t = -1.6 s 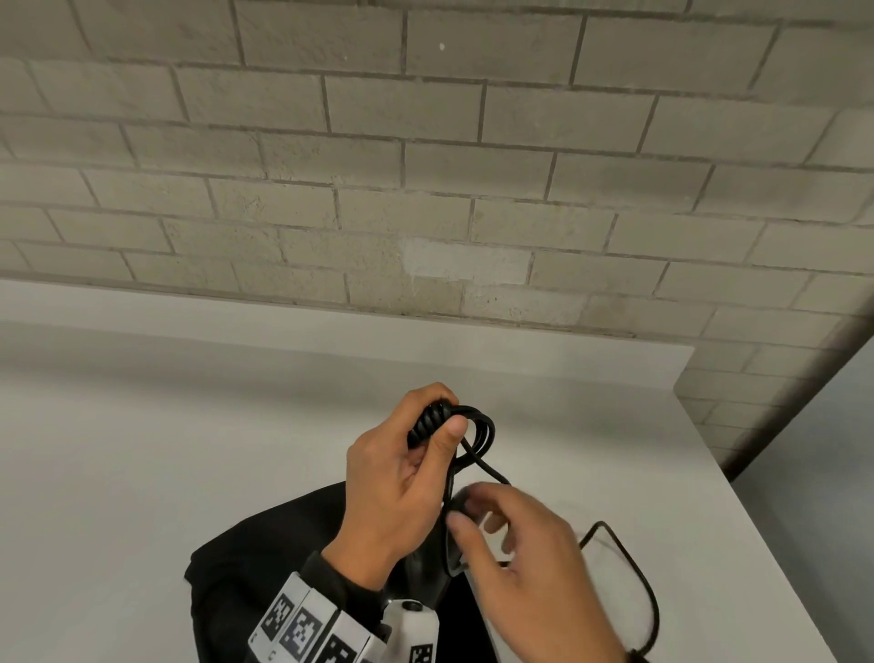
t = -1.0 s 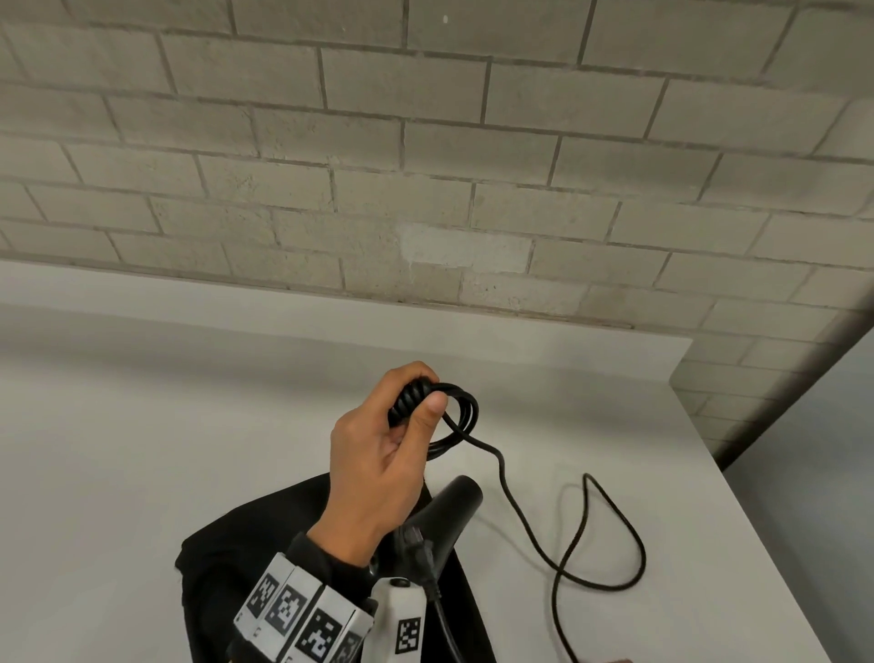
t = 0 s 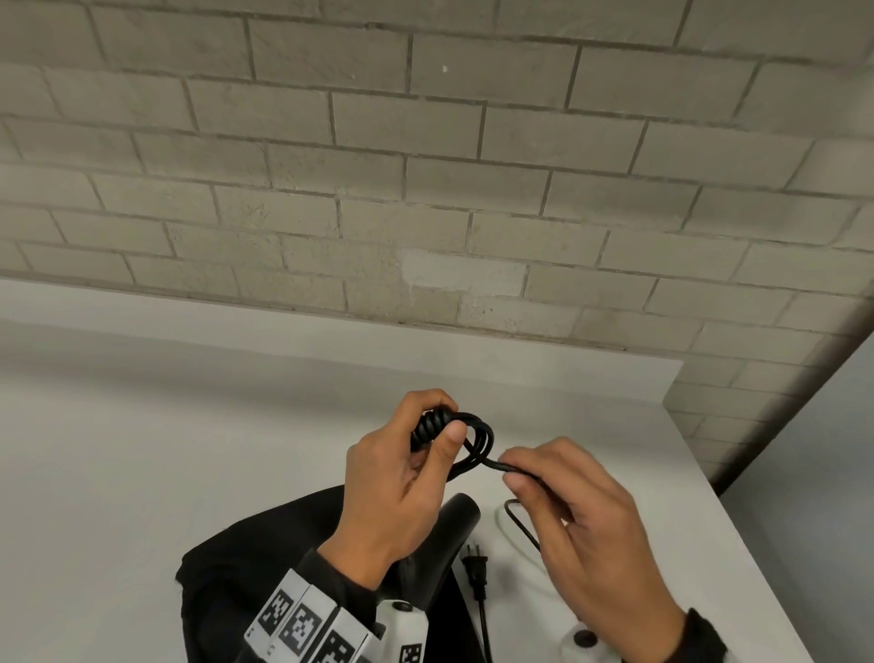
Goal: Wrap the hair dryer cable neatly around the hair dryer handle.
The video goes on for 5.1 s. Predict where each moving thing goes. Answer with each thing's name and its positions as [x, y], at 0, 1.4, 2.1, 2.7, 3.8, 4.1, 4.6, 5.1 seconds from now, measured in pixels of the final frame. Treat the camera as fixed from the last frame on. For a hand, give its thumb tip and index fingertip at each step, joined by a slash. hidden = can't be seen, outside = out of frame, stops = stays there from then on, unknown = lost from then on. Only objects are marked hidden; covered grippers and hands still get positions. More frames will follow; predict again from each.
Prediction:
black hair dryer: [434, 554] [430, 555] [442, 553] [439, 556] [428, 540] [426, 539] [422, 541] [418, 539]
black power cable with plug: [459, 437] [457, 449] [474, 441] [461, 424] [439, 428] [423, 422] [422, 424] [411, 422]
left hand: [459, 424]/[457, 412] [465, 435]/[467, 428] [478, 434]/[486, 414] [458, 421]/[464, 414] [426, 406]/[426, 395] [403, 396]/[403, 391] [400, 394]/[402, 389] [389, 395]/[389, 388]
right hand: [510, 477]/[492, 461] [469, 474]/[459, 463] [492, 445]/[482, 459] [464, 454]/[467, 429] [463, 559]/[480, 553] [559, 605]/[529, 597] outside/[603, 641] unknown

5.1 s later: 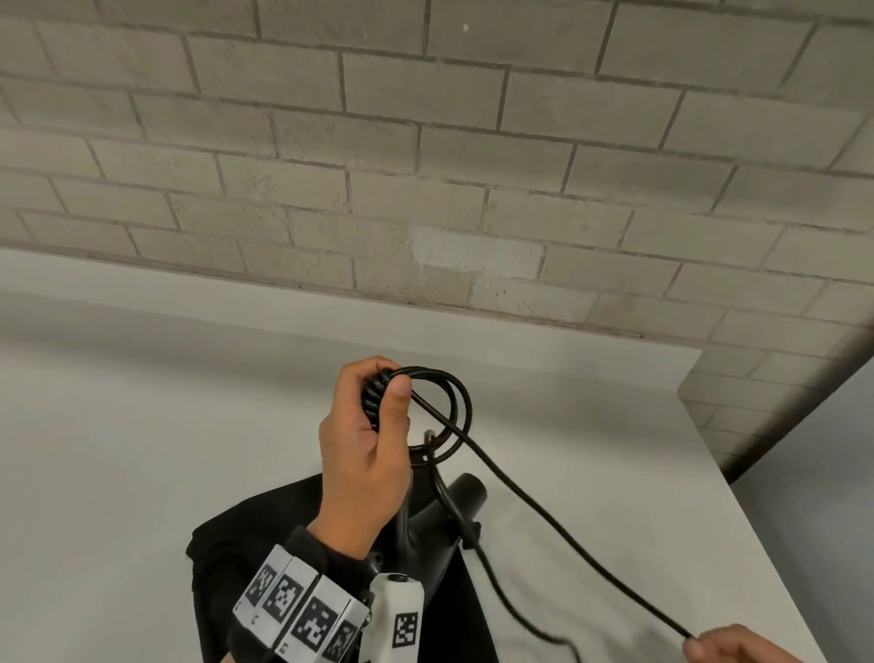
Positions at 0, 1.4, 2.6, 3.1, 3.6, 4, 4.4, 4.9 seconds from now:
black hair dryer: [433, 533] [440, 541] [442, 588] [447, 590] [455, 586] [463, 551] [461, 568] [469, 551]
black power cable with plug: [426, 410] [453, 419] [497, 461] [500, 466] [499, 455] [493, 442] [497, 443] [501, 438]
left hand: [404, 382]/[403, 374] [442, 394]/[438, 382] [527, 446]/[506, 441] [503, 438]/[500, 443] [492, 433]/[502, 406] [492, 427]/[495, 386] [520, 450]/[501, 427] [512, 435]/[505, 422]

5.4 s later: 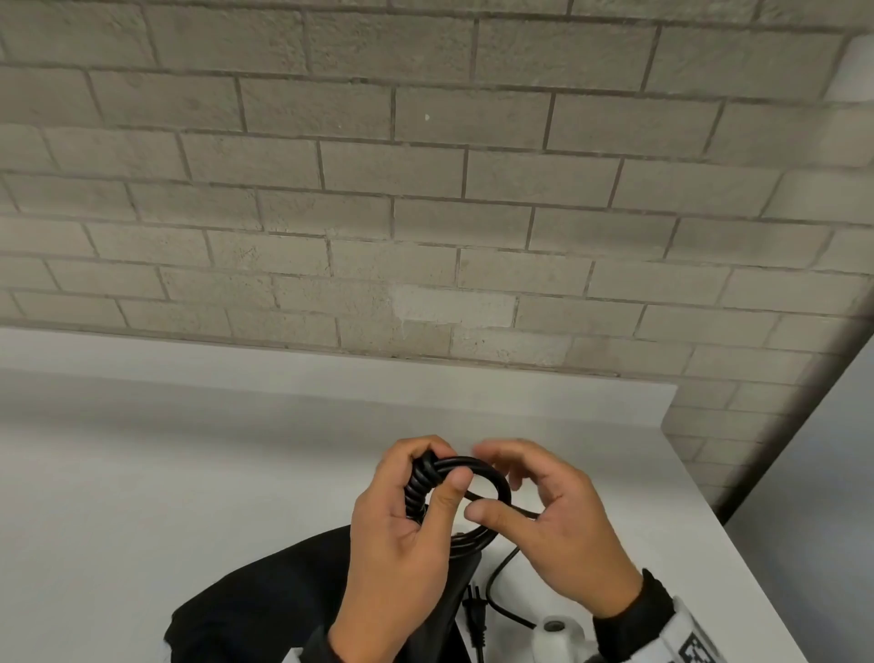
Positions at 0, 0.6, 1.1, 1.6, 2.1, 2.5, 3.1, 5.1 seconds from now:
black hair dryer: [448, 595] [456, 588] [454, 592] [446, 601] [442, 599] [432, 606] [437, 598] hidden
black power cable with plug: [460, 489] [452, 482] [457, 486] [463, 497] [451, 488] [439, 480] [437, 473] hidden
left hand: [469, 480]/[462, 465] [452, 476]/[447, 455] [454, 478]/[446, 453] [444, 485]/[450, 459] [429, 477]/[429, 452] [412, 463]/[418, 445] [418, 462]/[422, 443] unknown
right hand: [470, 511]/[478, 461] [492, 473]/[484, 560] [511, 536]/[488, 506] [570, 562]/[531, 572] [506, 622]/[522, 615] outside outside unknown

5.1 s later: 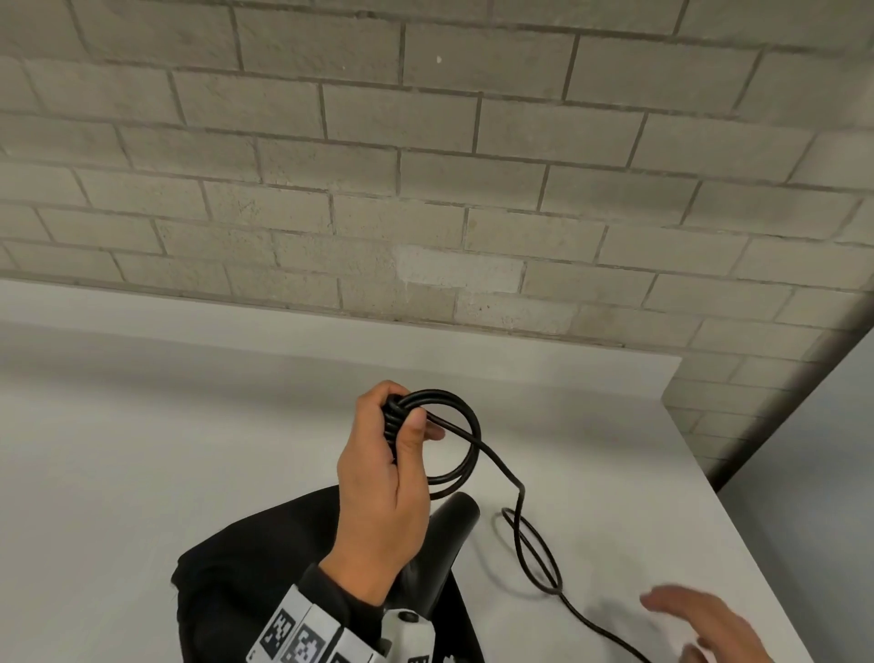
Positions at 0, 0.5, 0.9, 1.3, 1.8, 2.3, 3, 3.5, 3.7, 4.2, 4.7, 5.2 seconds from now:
black hair dryer: hidden [437, 568] [439, 596] [435, 609] [438, 608] [447, 596] [470, 577] [473, 563] [473, 563] [471, 571] [468, 573] [456, 566]
black power cable with plug: hidden [451, 442] [469, 453] [465, 463] [478, 480] [480, 474] [492, 470] [472, 454] [465, 450] [472, 456] [471, 451] [450, 435]

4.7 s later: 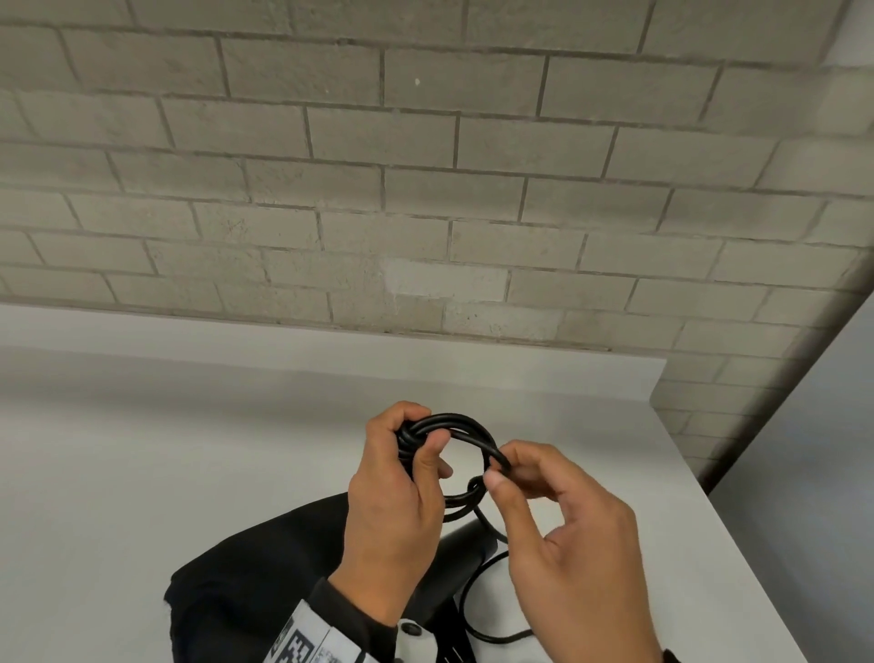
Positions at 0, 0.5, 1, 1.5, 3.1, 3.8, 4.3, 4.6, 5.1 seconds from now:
black hair dryer: [448, 571] [439, 566] [436, 569] [433, 564] hidden hidden [436, 574] [443, 579] [447, 595]
black power cable with plug: [451, 454] [430, 440] [434, 443] [429, 444] hidden hidden [442, 454] [444, 459] [467, 483]
left hand: [444, 445]/[437, 419] [413, 418]/[411, 407] [407, 422]/[413, 408] [399, 425]/[399, 405] unknown
right hand: [485, 484]/[482, 483] [502, 553]/[525, 553] [620, 589]/[587, 586] [601, 653]/[604, 628] unknown

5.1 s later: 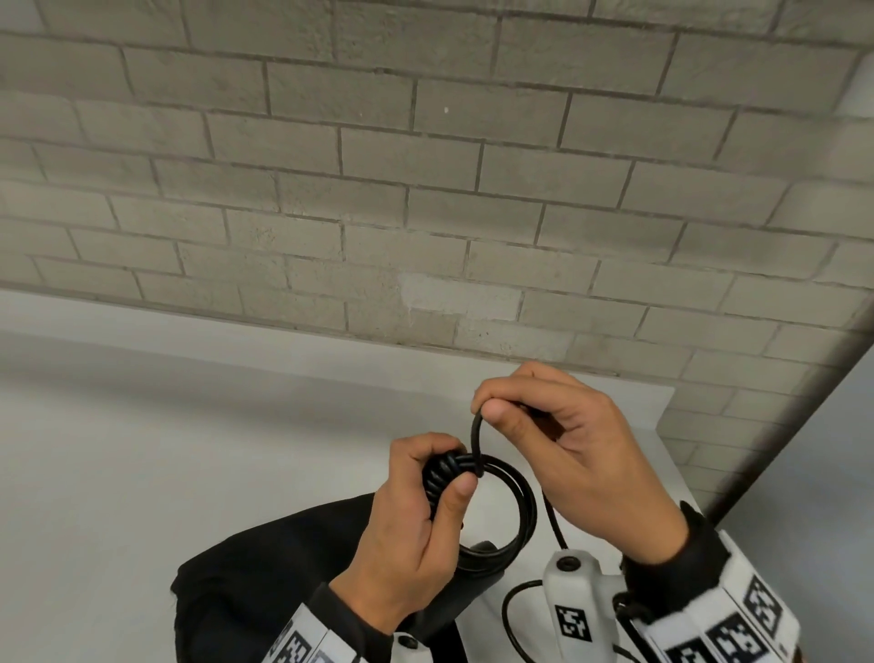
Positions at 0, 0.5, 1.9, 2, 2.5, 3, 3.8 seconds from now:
black hair dryer: [456, 595] [455, 598] [458, 587] [459, 589] [454, 594] [458, 577] [440, 568]
black power cable with plug: [479, 489] [479, 495] [474, 490] [472, 485] [458, 470] [459, 469] [446, 457]
left hand: [476, 487]/[465, 452] [489, 489]/[471, 468] [458, 458]/[467, 438] [477, 468]/[465, 441] [463, 457]/[450, 435] [456, 461]/[446, 432] [438, 437]/[421, 414]
right hand: [485, 406]/[468, 412] [466, 405]/[453, 413] [488, 501]/[477, 495] [484, 495]/[474, 491] [463, 493]/[465, 480] [505, 463]/[489, 532] [439, 631]/[448, 619]

